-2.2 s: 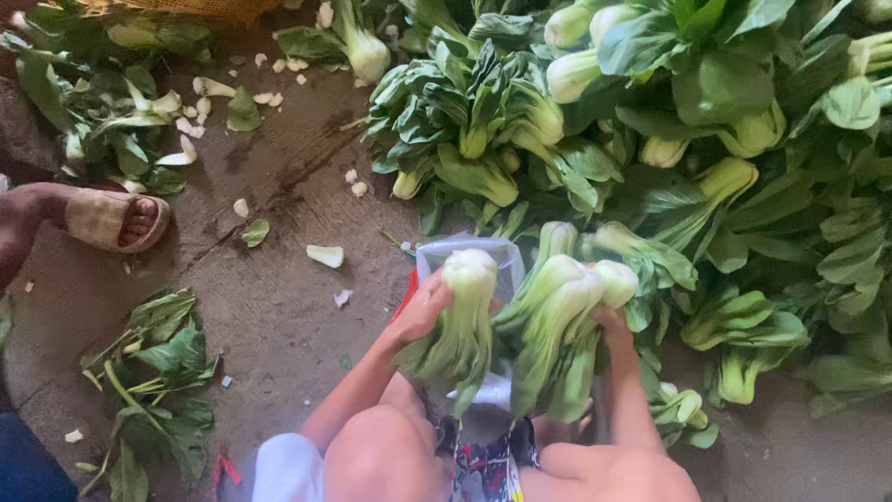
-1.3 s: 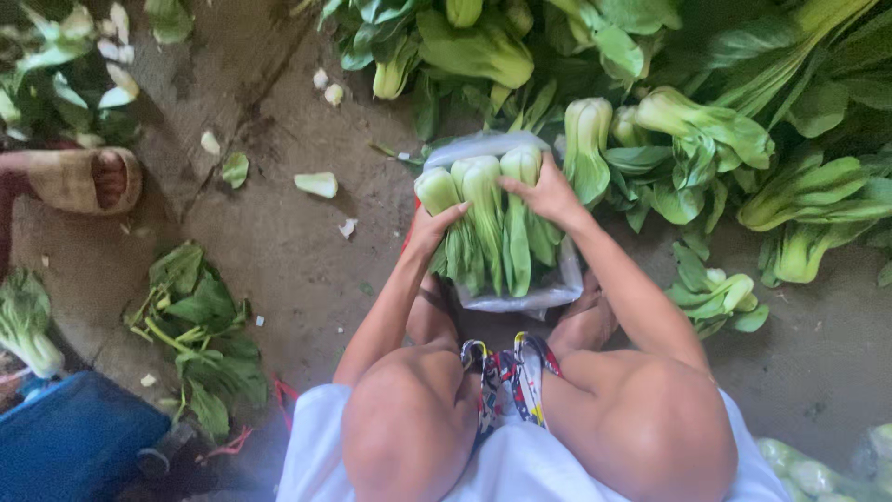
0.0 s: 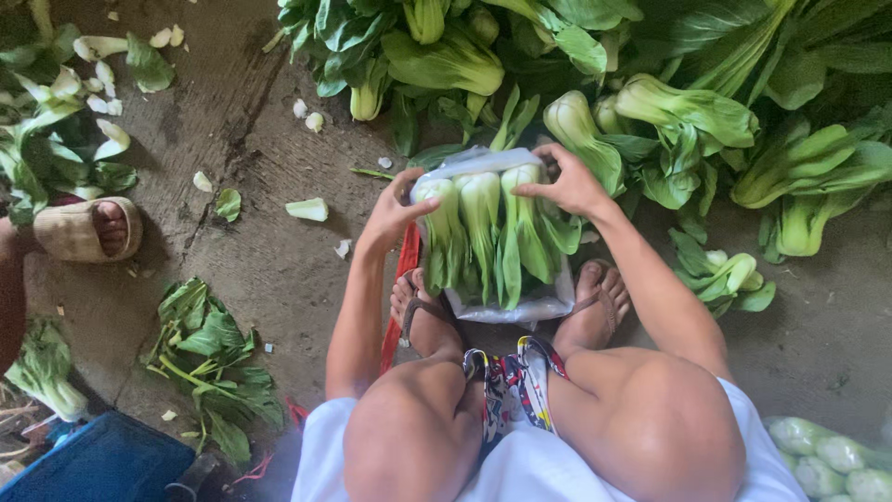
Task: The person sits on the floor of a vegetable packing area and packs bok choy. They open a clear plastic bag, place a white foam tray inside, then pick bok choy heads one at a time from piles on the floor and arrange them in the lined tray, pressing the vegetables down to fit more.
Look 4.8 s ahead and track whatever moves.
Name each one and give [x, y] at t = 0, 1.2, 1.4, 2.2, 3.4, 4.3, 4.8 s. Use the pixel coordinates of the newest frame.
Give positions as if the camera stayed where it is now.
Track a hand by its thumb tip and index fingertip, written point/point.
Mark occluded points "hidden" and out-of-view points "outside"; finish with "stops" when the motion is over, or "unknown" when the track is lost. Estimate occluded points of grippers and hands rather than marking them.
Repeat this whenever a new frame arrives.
bok choy head: hidden hidden hidden [474, 128] [484, 124] [448, 212] [450, 201]
bok choy head: [683, 112] [683, 112] [683, 112] [683, 112] [670, 218] [501, 222] [503, 190]
bok choy head: [583, 137] [583, 137] [583, 137] [583, 137] [583, 137] [560, 130] [644, 228]
left hand: [443, 200]/[428, 166] [440, 204]/[423, 173] [446, 210]/[419, 184] [441, 271]/[418, 282] [508, 158]/[498, 77] [463, 213]/[468, 176] [490, 205]/[476, 156]
right hand: [511, 189]/[525, 150] [460, 227]/[470, 164] [470, 229]/[468, 170] [464, 245]/[439, 208] [669, 246]/[728, 176] [537, 132]/[582, 68] [622, 251]/[637, 167]

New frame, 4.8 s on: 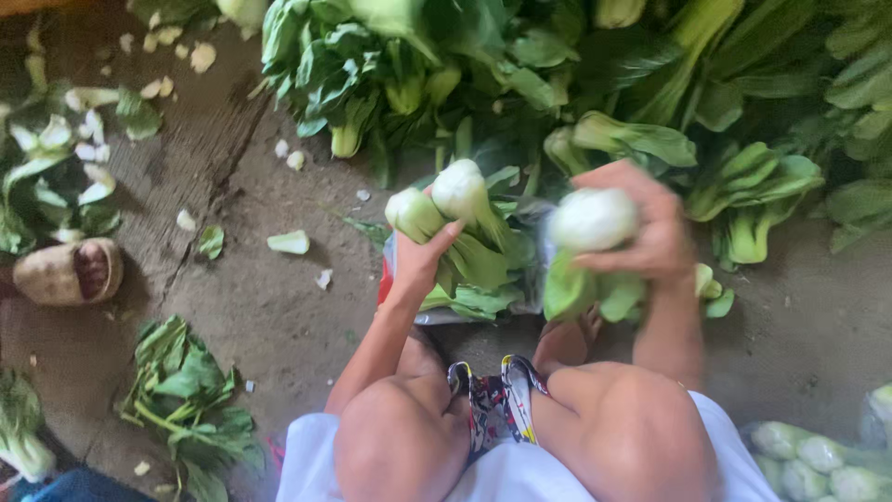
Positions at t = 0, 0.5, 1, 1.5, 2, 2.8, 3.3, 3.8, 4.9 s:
clear plastic bag with tray: [467, 265] [467, 265] [467, 265] [447, 261] [445, 266] [454, 270] [457, 262] [467, 256] [450, 250]
bok choy head: [425, 230] [450, 249] [400, 266] [348, 300] [487, 290] [482, 299] [483, 299] [501, 296] [501, 296]
bok choy head: [471, 216] [511, 212] [449, 233] [366, 253] [494, 257] [491, 260] [489, 236] stops
bok choy head: [592, 240] [533, 270] [456, 289] [399, 299] [502, 288] [492, 281] [492, 269] stops
bok choy head: hidden [381, 170] [381, 170] [381, 170] [381, 170] [381, 170] [381, 170] [381, 170] [451, 277]
bok choy head: [634, 139] [634, 139] [634, 139] [634, 139] [634, 139] [634, 139] [634, 139] [634, 139] [581, 173]
left hand: [460, 231]/[446, 188] [491, 275]/[470, 202] [466, 320]/[427, 210] [404, 324]/[346, 233] [506, 310]/[491, 236] [498, 290]/[498, 242] [513, 247]/[498, 210] [387, 155]/[340, 152] [455, 274]/[444, 207]
right hand: [578, 263]/[583, 188] [534, 287]/[525, 225] [509, 284]/[508, 212] [441, 307]/[410, 277] [520, 287]/[532, 285] [514, 246]/[518, 220] [529, 212]/[528, 212] [516, 227]/[515, 206] [558, 177]/[589, 145]

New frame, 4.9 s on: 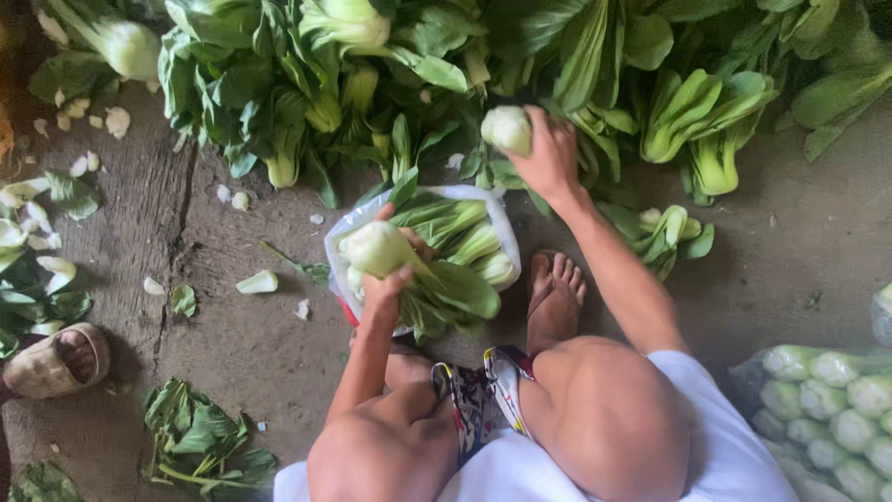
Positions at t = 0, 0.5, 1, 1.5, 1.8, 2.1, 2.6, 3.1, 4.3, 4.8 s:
clear plastic bag with tray: [422, 255] [422, 255] [422, 255] [425, 215] [434, 220] [432, 227] [430, 236] [423, 242] [408, 251] [408, 251]
bok choy head: [411, 272] [441, 265] [456, 233] [422, 297] [394, 301] [394, 306] [397, 312] [397, 309] [411, 319] [411, 319]
bok choy head: [519, 135] [489, 199] [444, 189] [409, 262] [383, 280] [385, 285] stops
bok choy head: hidden hidden hidden hidden hidden hidden hidden hidden [396, 232] [343, 178]
bok choy head: [286, 151] [286, 151] hidden hidden hidden hidden hidden hidden [283, 144] [286, 245]
left hand: [411, 269]/[388, 204] [448, 273]/[409, 166] [421, 278]/[391, 155] [390, 290]/[379, 285] [397, 293]/[387, 297] [397, 312]/[388, 310] [406, 334]/[399, 327] [404, 328]/[394, 326] [305, 143]/[268, 127] [298, 239]/[287, 218]
right hand: [502, 144]/[523, 104] [478, 223]/[476, 176] [463, 268]/[458, 193] [470, 297]/[413, 223] [435, 302]/[377, 252] [433, 310]/[381, 256] [437, 310]/[383, 261] [424, 321]/[379, 267] [403, 265]/[386, 215] [362, 193]/[354, 139]

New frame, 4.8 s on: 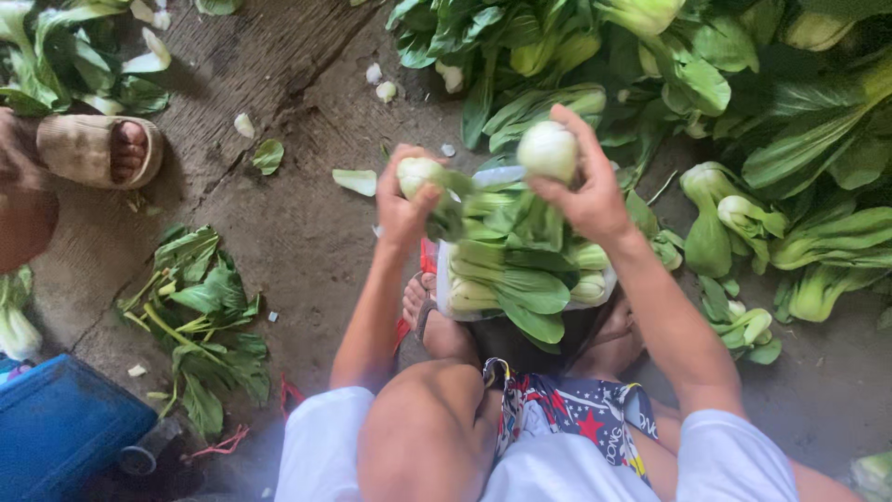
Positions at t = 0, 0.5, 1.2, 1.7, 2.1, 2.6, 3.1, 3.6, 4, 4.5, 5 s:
clear plastic bag with tray: [523, 248] [523, 248] [534, 241] [539, 255] [524, 258] [511, 264] [530, 275] [550, 272] [584, 286] stops
bok choy head: [546, 165] [502, 155] [508, 187] [505, 206] [518, 227] stops
bok choy head: [432, 188] [480, 195] [497, 220] [495, 236] [503, 253] stops
bok choy head: hidden hidden hidden hidden hidden hidden hidden hidden [586, 138] [590, 122] [600, 180]
bok choy head: hidden hidden [695, 305] [695, 305] [695, 305] [695, 305] [695, 305] [695, 305] [682, 308] [692, 264] [631, 233]
left hand: [447, 190]/[433, 160] [483, 190]/[473, 110] [477, 161]/[479, 185] [459, 187]/[459, 175] [448, 328]/[437, 305] [433, 322]/[429, 313] [525, 220]/[540, 210] [572, 192]/[577, 196] [581, 147]/[582, 96] [572, 117]/[567, 63] [573, 203]/[579, 143]
right hand: [538, 182]/[551, 126] [511, 182]/[527, 119] [477, 236]/[493, 173] [489, 235]/[485, 176] [624, 321]/[619, 298] [560, 309]/[559, 308] [553, 316]/[555, 311] [544, 322]/[550, 316] [620, 303]/[666, 294] [634, 276]/[672, 236] [593, 241]/[603, 212]

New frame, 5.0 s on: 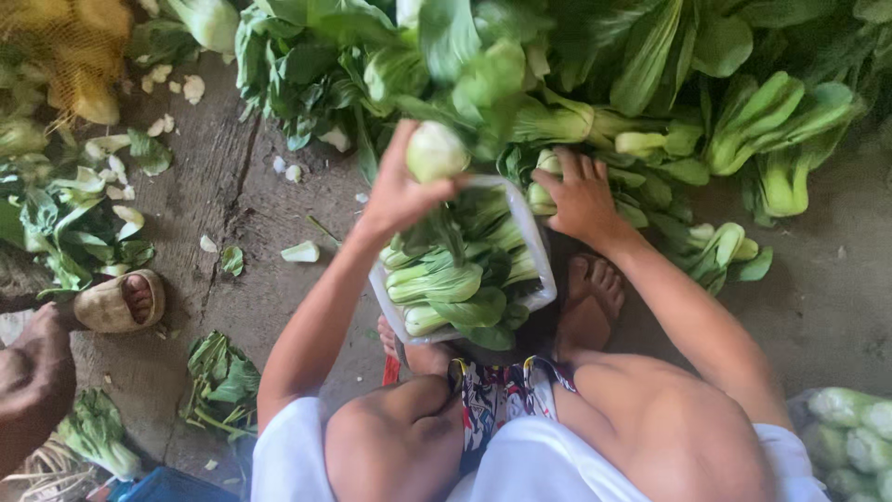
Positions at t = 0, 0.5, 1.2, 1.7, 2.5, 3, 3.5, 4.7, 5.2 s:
bok choy head: [435, 165] [541, 216] [566, 232] [508, 277] [521, 276] [510, 296] [510, 296] [510, 296] hidden
bok choy head: [553, 188] [633, 236] [627, 246] [524, 275] [537, 282] [512, 268] [512, 268] [512, 268] hidden
bok choy head: hidden [490, 141] [490, 141] [490, 141] [490, 141] [417, 204] [426, 175] [490, 223] [513, 261]
bok choy head: hidden hidden hidden hidden hidden [515, 177] [549, 168] [492, 197] [478, 211]
left hand: [457, 189]/[441, 134] [558, 246]/[559, 179] [608, 300]/[611, 175] [502, 304]/[487, 234] [530, 297]/[520, 246] [418, 195]/[411, 175] [468, 212]/[400, 140] [517, 244]/[494, 174] [548, 297]/[532, 232]
right hand: [545, 208]/[539, 177] [590, 275]/[650, 165] [629, 276]/[616, 172] [544, 267]/[550, 267] [520, 133]/[536, 134] [519, 183]/[523, 146] [547, 250]/[564, 154] [509, 184]/[529, 177] [576, 303]/[559, 268]

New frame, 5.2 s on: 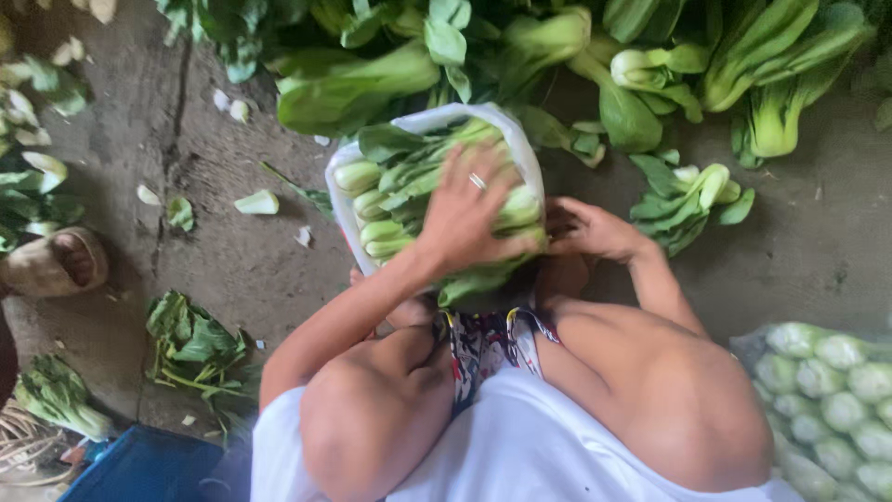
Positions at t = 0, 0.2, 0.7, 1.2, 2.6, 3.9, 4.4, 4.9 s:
clear plastic bag with tray: [436, 195] [435, 197] [436, 186] [459, 200] [459, 206] [459, 206] [459, 206] [490, 188]
bok choy head: [495, 206] [469, 181] [469, 181] [469, 181] [469, 181] hidden hidden hidden
bok choy head: hidden hidden [412, 59] [412, 59] [331, 140] [474, 179] [554, 220] [423, 267]
bok choy head: hidden hidden outside outside [612, 37] [542, 126] [638, 131] [453, 240]
left hand: [527, 243]/[511, 173] [529, 271]/[530, 215] [510, 240]/[519, 198] [431, 176]/[428, 158] [353, 146]/[325, 90] [481, 245]/[414, 69] [463, 261]/[399, 144] [423, 262]/[421, 257]
right hand: [553, 247]/[537, 211] [538, 245]/[541, 226] [530, 223]/[526, 213] [559, 249]/[556, 242] [584, 49]/outside [504, 215]/[550, 91] [563, 258]/[545, 88] [460, 286]/[425, 216]

